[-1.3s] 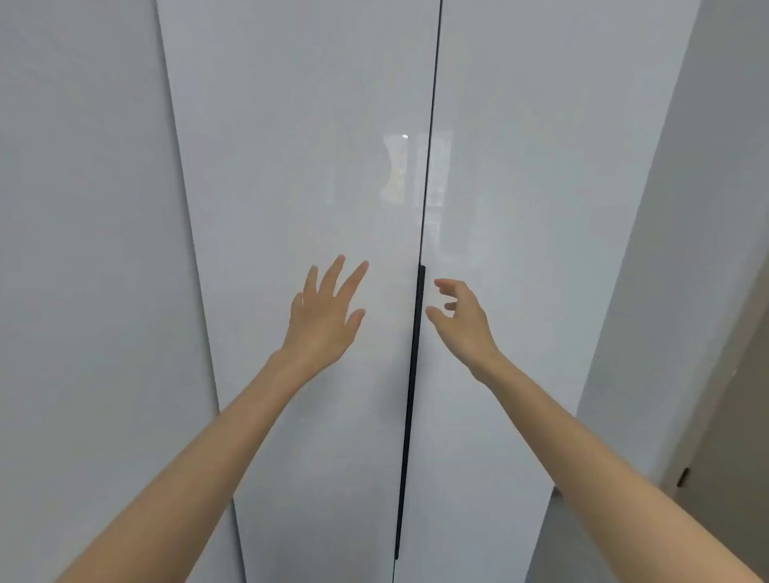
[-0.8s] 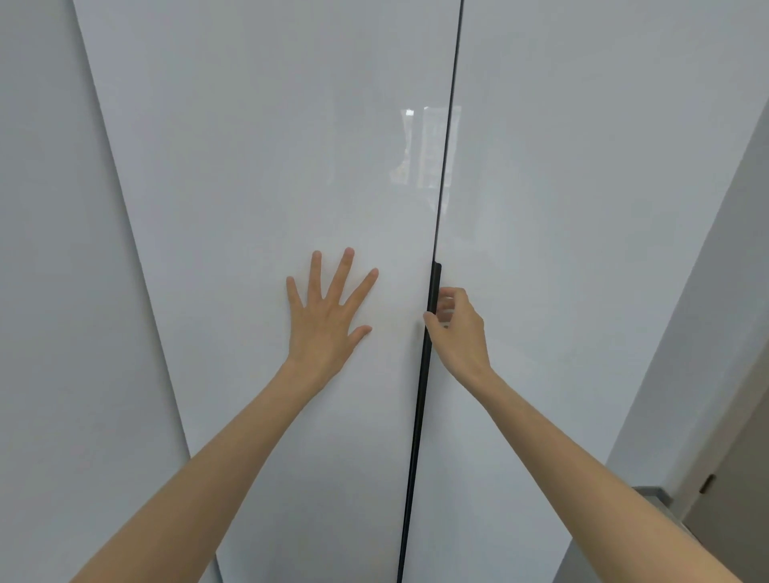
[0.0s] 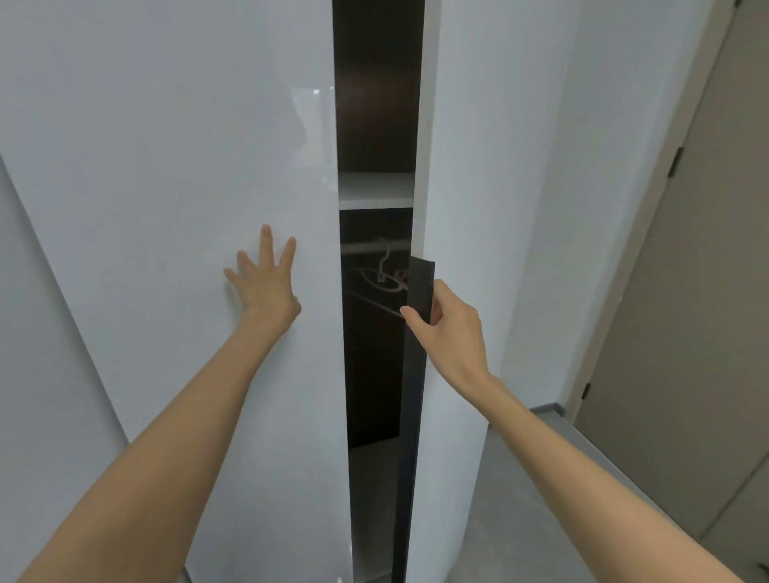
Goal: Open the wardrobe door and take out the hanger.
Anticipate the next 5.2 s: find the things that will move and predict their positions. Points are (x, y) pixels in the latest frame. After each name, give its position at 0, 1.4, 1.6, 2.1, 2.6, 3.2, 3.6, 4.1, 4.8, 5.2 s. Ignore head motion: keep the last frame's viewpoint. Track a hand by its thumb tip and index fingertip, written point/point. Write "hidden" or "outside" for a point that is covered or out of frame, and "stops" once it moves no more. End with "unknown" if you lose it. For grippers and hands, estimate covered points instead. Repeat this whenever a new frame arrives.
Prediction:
white wardrobe door with black handle: (471, 264) (579, 297) stops
plain white wardrobe door: (204, 276) (204, 276) (204, 276) (204, 276) (227, 307) (231, 324) outside outside outside outside
left hand: (293, 298)/(287, 237) (521, 364)/(505, 352) (411, 352)/(392, 312) (359, 305)/(319, 264) (348, 307)/(317, 261) (336, 380)/(312, 325) (240, 491)/(175, 447) outside outside (152, 508)/(138, 454)
right hand: (403, 306)/(419, 307) (656, 370)/(649, 354) (560, 357)/(554, 346) (419, 317)/(414, 304) (407, 317)/(402, 306) (305, 297)/(298, 247) (177, 379)/(158, 292) outside outside (241, 356)/(220, 347)

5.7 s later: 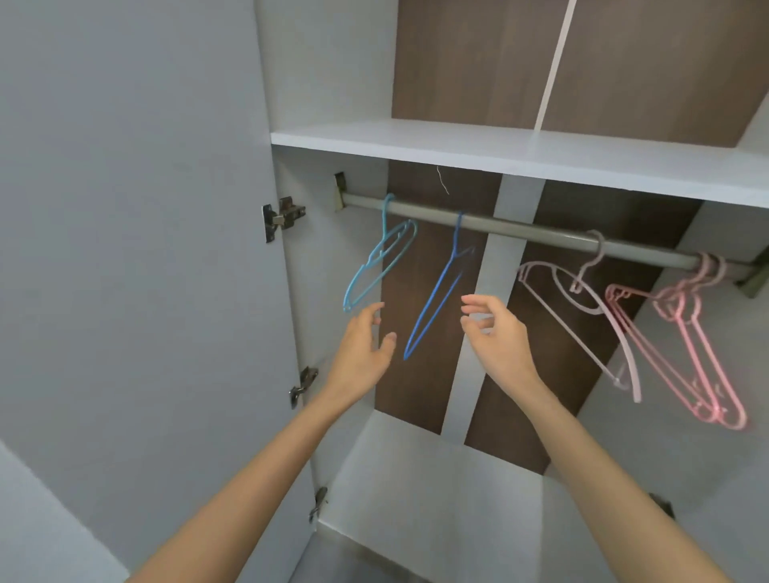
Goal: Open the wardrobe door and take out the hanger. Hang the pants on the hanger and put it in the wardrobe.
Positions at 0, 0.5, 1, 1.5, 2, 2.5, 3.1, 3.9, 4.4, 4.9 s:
dark blue wire hanger: (440, 295) (447, 263) (441, 259) (428, 289) (349, 490) outside outside outside outside outside
left hand: (389, 334)/(382, 304) (430, 294)/(435, 296) (414, 272)/(418, 274) (392, 309)/(398, 317) (304, 494)/(317, 507) outside outside outside outside outside
right hand: (467, 316)/(463, 299) (469, 283)/(469, 270) (444, 243)/(449, 239) (433, 272)/(433, 276) (362, 435)/(368, 449) outside outside outside outside outside

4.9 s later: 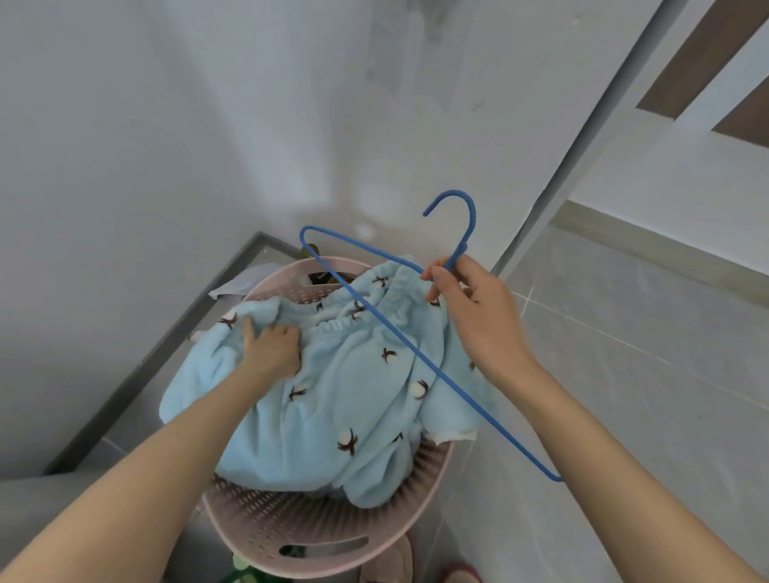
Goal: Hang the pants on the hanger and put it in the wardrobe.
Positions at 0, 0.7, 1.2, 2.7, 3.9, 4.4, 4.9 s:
dark blue wire hanger: (427, 319) (576, 550) hidden hidden hidden hidden hidden
light blue patterned fleece pants: (330, 391) (264, 574) hidden hidden hidden outside outside
left hand: (292, 345)/(292, 336) (126, 470)/(129, 436) unknown
right hand: (437, 263)/(423, 278) (547, 334)/(508, 379) unknown

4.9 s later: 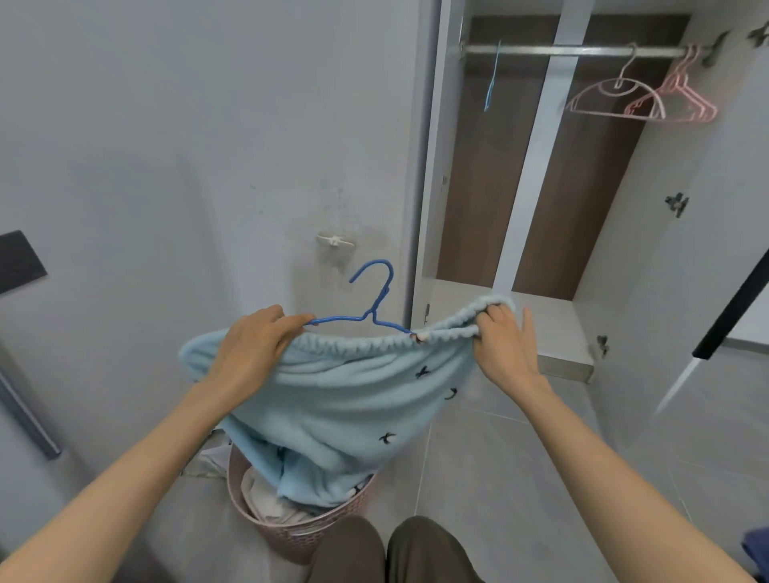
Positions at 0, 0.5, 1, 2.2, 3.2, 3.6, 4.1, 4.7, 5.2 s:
dark blue wire hanger: (367, 334) (375, 223) (401, 231) (488, 202) (498, 269) (557, 193) outside outside (748, 110)
light blue patterned fleece pants: (342, 403) (374, 353) (401, 361) (464, 362) (476, 408) (507, 365) (670, 287) (729, 322) (651, 316)
left hand: (297, 326)/(308, 318) (298, 230)/(316, 234) (342, 211)/(347, 223) (414, 176)/(416, 179) (458, 231)/(460, 244) (506, 165)/(511, 142) outside outside (676, 90)/(697, 89)
right hand: (482, 329)/(477, 322) (473, 219)/(468, 178) (530, 240)/(519, 236) (551, 175)/(569, 191) (540, 257)/(534, 277) (635, 168)/(613, 189) outside outside outside

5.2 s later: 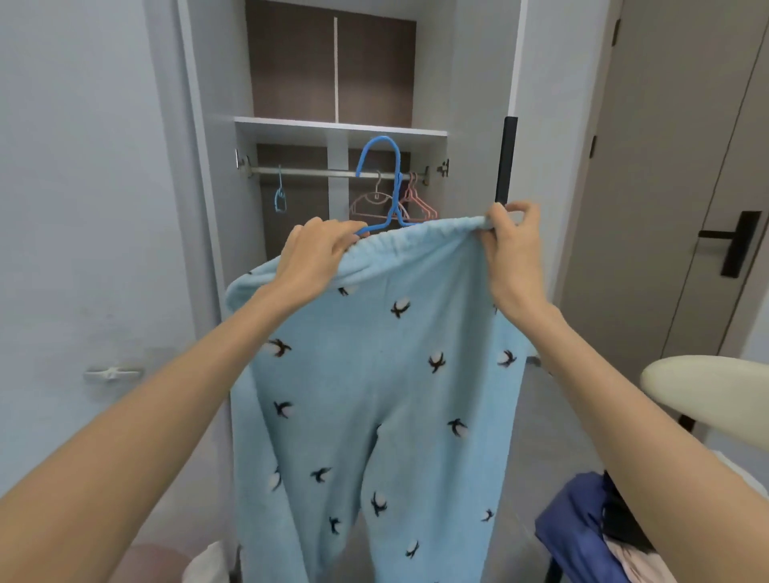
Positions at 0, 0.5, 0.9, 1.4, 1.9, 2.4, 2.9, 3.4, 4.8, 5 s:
dark blue wire hanger: (387, 243) (376, 242) (332, 266) (334, 187) (322, 116) (345, 136) (347, 118) (358, 131) (360, 168) (359, 172)
light blue patterned fleece pants: (379, 391) (361, 394) (344, 404) (334, 308) (322, 250) (339, 253) (352, 256) (367, 256) (367, 247) (366, 247)
left hand: (345, 232)/(361, 229) (336, 234)/(351, 231) (297, 254)/(307, 264) (314, 170)/(315, 181) (303, 83)/(300, 96) (325, 108)/(331, 119) (331, 96)/(325, 119) (315, 124)/(295, 140) (342, 169)/(341, 166) (343, 175)/(340, 172)
right hand: (489, 226)/(489, 233) (467, 227)/(462, 213) (399, 260)/(398, 267) (388, 176)/(388, 182) (416, 119)/(412, 127) (436, 80)/(433, 92) (388, 97)/(392, 117) (389, 107)/(411, 125) (365, 164)/(360, 169) (360, 168)/(355, 174)

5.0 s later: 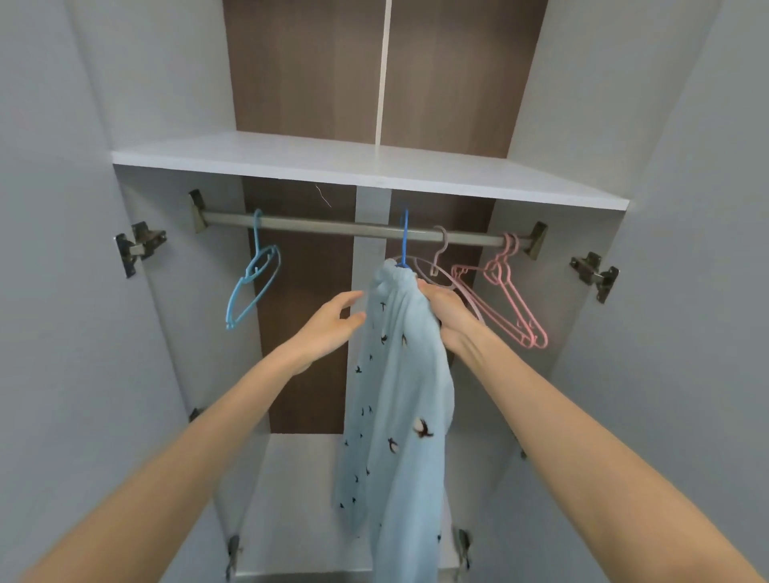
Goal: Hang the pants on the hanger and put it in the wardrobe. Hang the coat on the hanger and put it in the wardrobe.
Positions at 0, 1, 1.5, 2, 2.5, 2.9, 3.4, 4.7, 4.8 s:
light blue patterned fleece pants: (399, 409) (380, 393) stops
light blue plastic hanger: (254, 282) (254, 282) (254, 282) (254, 282) (256, 270) (257, 265) (242, 258) (328, 507) (304, 548)
left hand: (364, 310)/(362, 288) (402, 360)/(394, 339) (399, 360)/(394, 346) (300, 338)/(307, 329) (246, 290)/(228, 292) (240, 289)/(251, 296) (216, 272)/(228, 280) (215, 509)/(200, 456) (215, 540)/(204, 478)
right hand: (407, 282)/(396, 287) (390, 300)/(384, 299) (407, 303)/(402, 293) (373, 310)/(362, 303) (306, 289)/(295, 278) (283, 275)/(279, 263) (242, 244)/(250, 232) (316, 470)/(296, 461) (316, 507)/(294, 509)

